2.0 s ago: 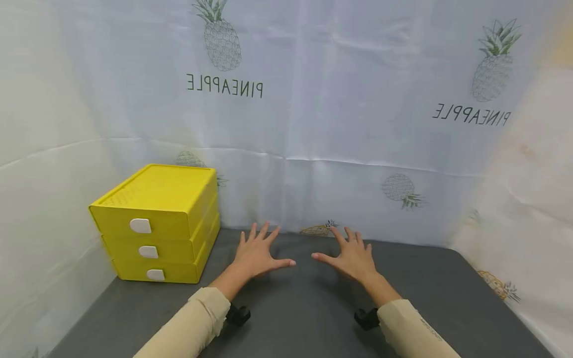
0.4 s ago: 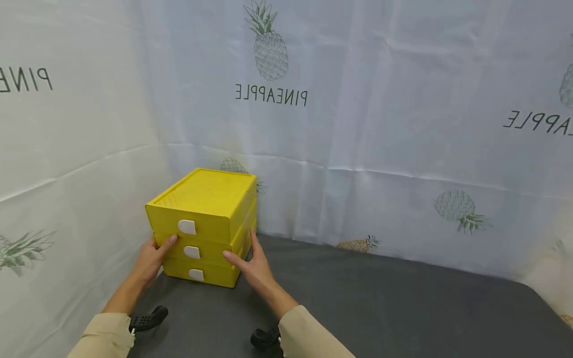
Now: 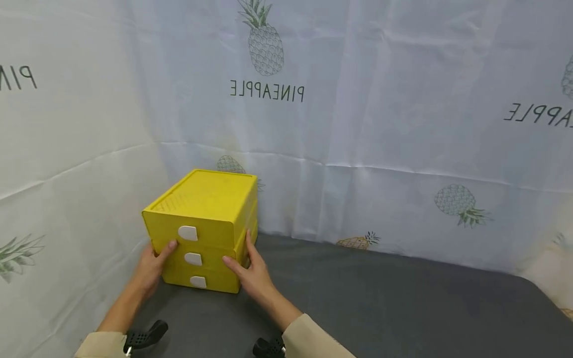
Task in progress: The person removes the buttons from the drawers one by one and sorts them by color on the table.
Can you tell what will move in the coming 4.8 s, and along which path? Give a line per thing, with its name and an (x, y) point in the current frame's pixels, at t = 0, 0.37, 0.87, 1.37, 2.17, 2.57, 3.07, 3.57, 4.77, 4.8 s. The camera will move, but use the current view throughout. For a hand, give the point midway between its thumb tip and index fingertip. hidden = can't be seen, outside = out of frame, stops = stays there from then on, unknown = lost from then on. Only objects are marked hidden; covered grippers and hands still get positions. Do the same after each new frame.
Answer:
yellow three-drawer cabinet: (202, 229) (237, 224) (301, 222) (340, 227) (369, 236) (368, 238) (369, 237) (371, 237) (366, 234) (366, 234)
yellow drawer with white handle: (189, 231) (230, 227) (298, 225) (343, 230) (372, 239) (371, 241) (371, 240) (375, 242) (369, 237) (370, 237)
left hand: (173, 241) (205, 237) (269, 235) (306, 231) (332, 240) (331, 241) (332, 240) (323, 229) (330, 219) (329, 218)
right hand: (236, 243) (271, 243) (332, 240) (364, 249) (394, 254) (394, 257) (401, 260) (429, 225) (413, 210) (414, 210)

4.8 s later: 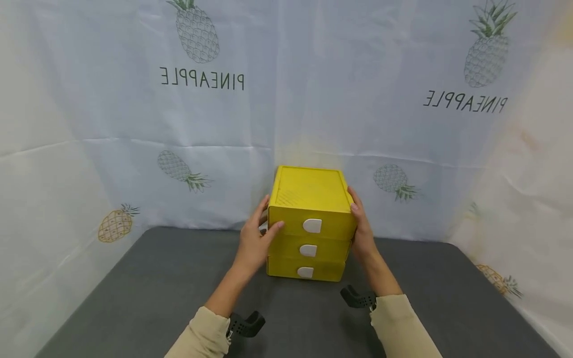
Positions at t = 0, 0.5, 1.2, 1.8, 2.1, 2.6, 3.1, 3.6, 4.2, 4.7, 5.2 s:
yellow drawer with white handle: (312, 224) (311, 224) (312, 223) (313, 226) (313, 231) (313, 236) (314, 242) (314, 248) (315, 250) stops
left hand: (275, 209) (297, 223) (311, 224) (310, 230) (311, 235) (312, 243) (312, 257) (311, 271) (311, 280) (310, 282) (311, 265)

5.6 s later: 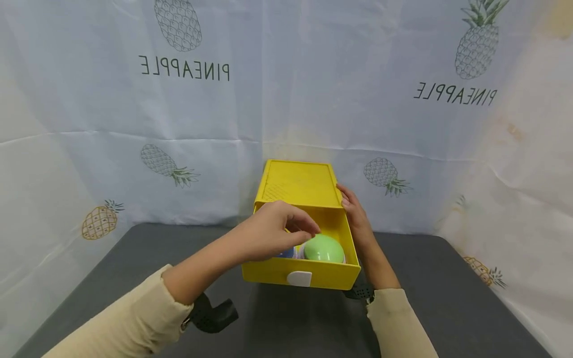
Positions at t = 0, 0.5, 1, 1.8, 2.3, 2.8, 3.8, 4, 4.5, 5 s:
green push button: (323, 250) (323, 250) (324, 251) (324, 251) (321, 248) (319, 243) (254, 204) (231, 201) (207, 206) (216, 227)
left hand: (315, 238) (322, 237) (328, 250) (331, 250) (331, 248) (330, 243) (253, 200) (228, 197) (206, 201) (213, 220)

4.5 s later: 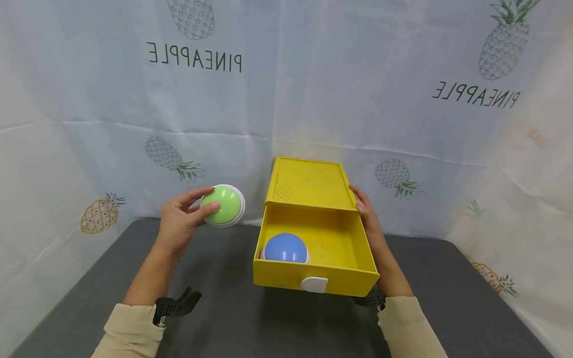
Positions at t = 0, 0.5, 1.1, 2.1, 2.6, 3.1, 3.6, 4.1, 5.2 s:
green push button: (222, 206) (226, 227) (227, 241) (230, 232) (233, 228) (237, 235) stops
left hand: (215, 199) (220, 218) (223, 232) (230, 229) (231, 225) (242, 203) (290, 215) (308, 240) (307, 255)

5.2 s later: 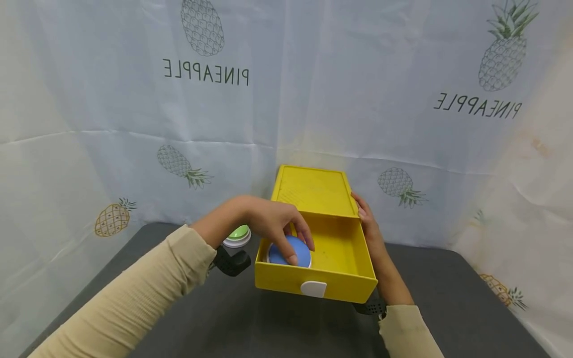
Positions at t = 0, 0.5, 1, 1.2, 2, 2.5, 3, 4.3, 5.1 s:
blue push button: (289, 254) (289, 252) (291, 249) (292, 247) (264, 212) (223, 223) (216, 233) (222, 263) (224, 258)
left hand: (306, 258) (305, 254) (305, 253) (304, 249) (262, 207) (216, 217) (213, 226) (225, 252) (229, 258)

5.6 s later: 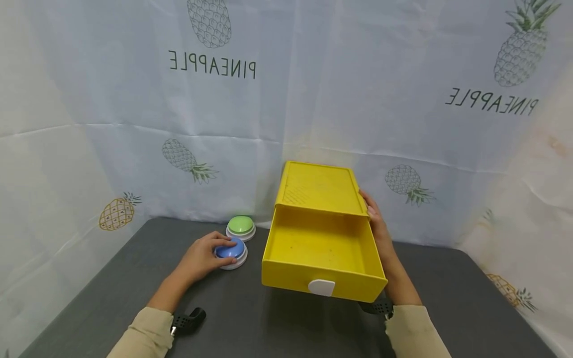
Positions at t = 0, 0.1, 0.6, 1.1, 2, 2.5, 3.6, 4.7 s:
yellow drawer with white handle: (323, 258) (323, 258) (323, 258) (323, 258) (323, 258) (322, 257) (322, 251) (321, 228)
left hand: (233, 255) (233, 255) (237, 240) (265, 249) (307, 297) (320, 295) (320, 282) (321, 234)

